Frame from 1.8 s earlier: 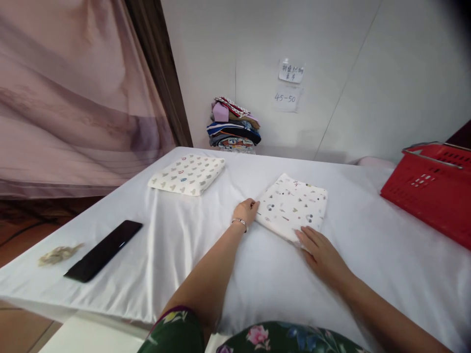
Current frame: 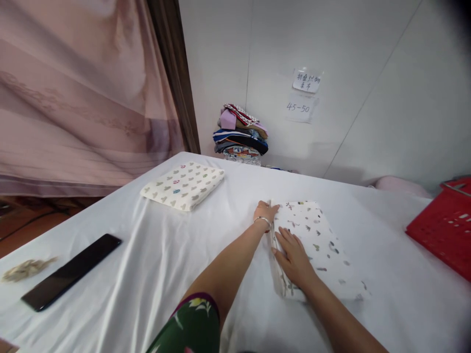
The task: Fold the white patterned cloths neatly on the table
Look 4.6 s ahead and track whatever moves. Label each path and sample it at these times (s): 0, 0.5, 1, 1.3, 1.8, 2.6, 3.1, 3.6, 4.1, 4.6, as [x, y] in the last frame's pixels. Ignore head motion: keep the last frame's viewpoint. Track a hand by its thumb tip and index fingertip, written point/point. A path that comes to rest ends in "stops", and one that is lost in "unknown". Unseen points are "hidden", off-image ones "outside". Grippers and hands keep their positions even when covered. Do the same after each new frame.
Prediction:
left hand: [277, 205]/[268, 206] [275, 205]/[272, 205] [273, 204]/[271, 204] [273, 203]/[271, 204] [275, 208]/[270, 204] [277, 220]/[274, 215] [280, 210]/[275, 210] [273, 204]/[269, 204] [284, 211]/[285, 203] [283, 210]/[283, 203]
right hand: [275, 249]/[274, 234] [276, 249]/[274, 234] [275, 249]/[273, 233] [274, 249]/[273, 233] [278, 246]/[275, 232] [283, 244]/[278, 230] [272, 263]/[268, 241] [260, 283]/[257, 260] [256, 286]/[254, 263] [307, 234]/[302, 219]

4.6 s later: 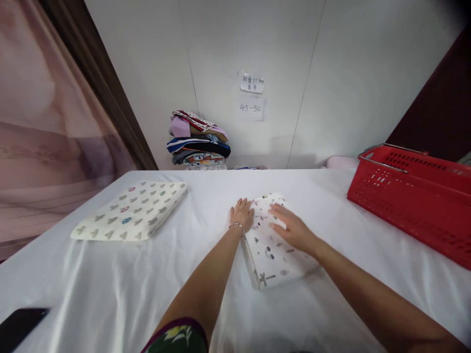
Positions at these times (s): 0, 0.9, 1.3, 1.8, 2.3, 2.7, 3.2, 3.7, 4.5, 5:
white cloth with small scattered prints: [276, 234] [281, 236] [288, 223] [289, 224] [288, 225] [286, 222] [288, 224] stops
left hand: [252, 210]/[252, 202] [249, 207]/[248, 207] [251, 220]/[248, 222] [244, 220]/[248, 224] [260, 230]/[262, 232] [249, 225]/[251, 223] [248, 226]/[246, 220] [247, 227]/[248, 223] [248, 231]/[253, 224] [248, 230]/[255, 223]
right hand: [272, 227]/[267, 213] [306, 233]/[306, 219] [300, 207]/[296, 199] [281, 257]/[276, 235] [273, 215]/[268, 215] [262, 197]/[256, 194] [263, 196]/[257, 196] [260, 197]/[256, 200] stops

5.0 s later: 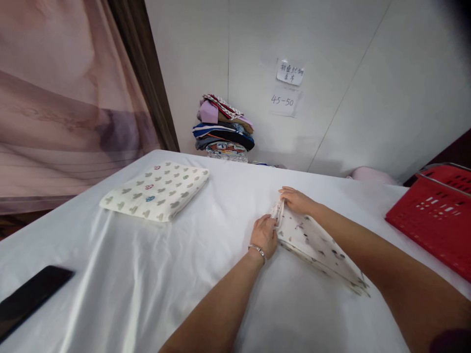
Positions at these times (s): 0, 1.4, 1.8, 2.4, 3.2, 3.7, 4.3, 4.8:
left hand: [270, 233]/[279, 226] [272, 233]/[280, 228] [276, 226]/[274, 226] stops

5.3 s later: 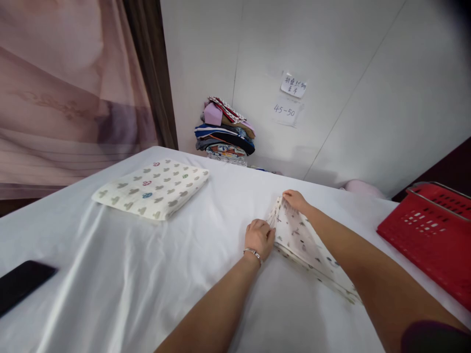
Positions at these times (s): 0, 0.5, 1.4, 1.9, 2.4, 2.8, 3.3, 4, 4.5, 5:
white cloth with small scattered prints: [313, 241] [310, 240] [310, 239] [314, 242] [311, 239] [299, 243] [281, 254] [283, 254] [281, 251] [281, 257]
left hand: [273, 230]/[272, 235] [268, 227]/[267, 233] [264, 228]/[268, 226] [264, 227]/[266, 224] [268, 230]/[264, 219] [258, 249]/[252, 233] [239, 268]/[235, 253] [262, 291]/[264, 278] [259, 287]/[263, 279] [251, 286]/[250, 284]
right hand: [284, 195]/[281, 196] [281, 198]/[279, 198] [275, 210]/[276, 202] [277, 251]/[276, 232] [340, 292]/[334, 270] [337, 287]/[325, 268] [322, 297]/[311, 273] [312, 299]/[301, 282] [315, 290]/[302, 278] [318, 297]/[303, 283]

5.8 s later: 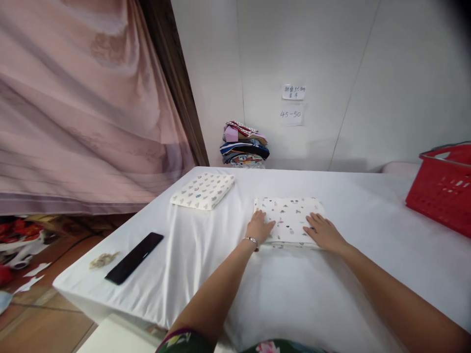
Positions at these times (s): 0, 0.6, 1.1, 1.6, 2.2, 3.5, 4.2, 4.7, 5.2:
left hand: [272, 221]/[266, 214] [259, 202]/[257, 203] [260, 204]/[259, 205] [260, 203]/[259, 203] [260, 202]/[259, 203] [260, 204]/[260, 203] [256, 202]/[258, 201] [255, 202]/[256, 199] [254, 203]/[254, 199]
right hand: [306, 227]/[305, 219] [275, 201]/[271, 202] [256, 197]/[261, 201] [261, 202]/[263, 202] [260, 198]/[261, 200] [263, 199]/[258, 201] [260, 203]/[256, 202] [261, 213]/[259, 206] [259, 224]/[260, 214]

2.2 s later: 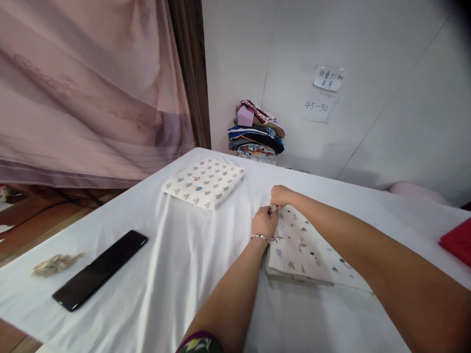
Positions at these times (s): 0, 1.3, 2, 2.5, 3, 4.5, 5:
left hand: [276, 211]/[273, 211] [275, 213]/[275, 211] [270, 210]/[272, 208] [269, 209]/[269, 205] [268, 210]/[267, 204] unknown
right hand: [275, 205]/[277, 207] [280, 208]/[273, 209] [275, 212]/[270, 209] [278, 227]/[274, 216] [277, 243]/[275, 227] [354, 243]/[352, 238] [357, 252]/[346, 256]

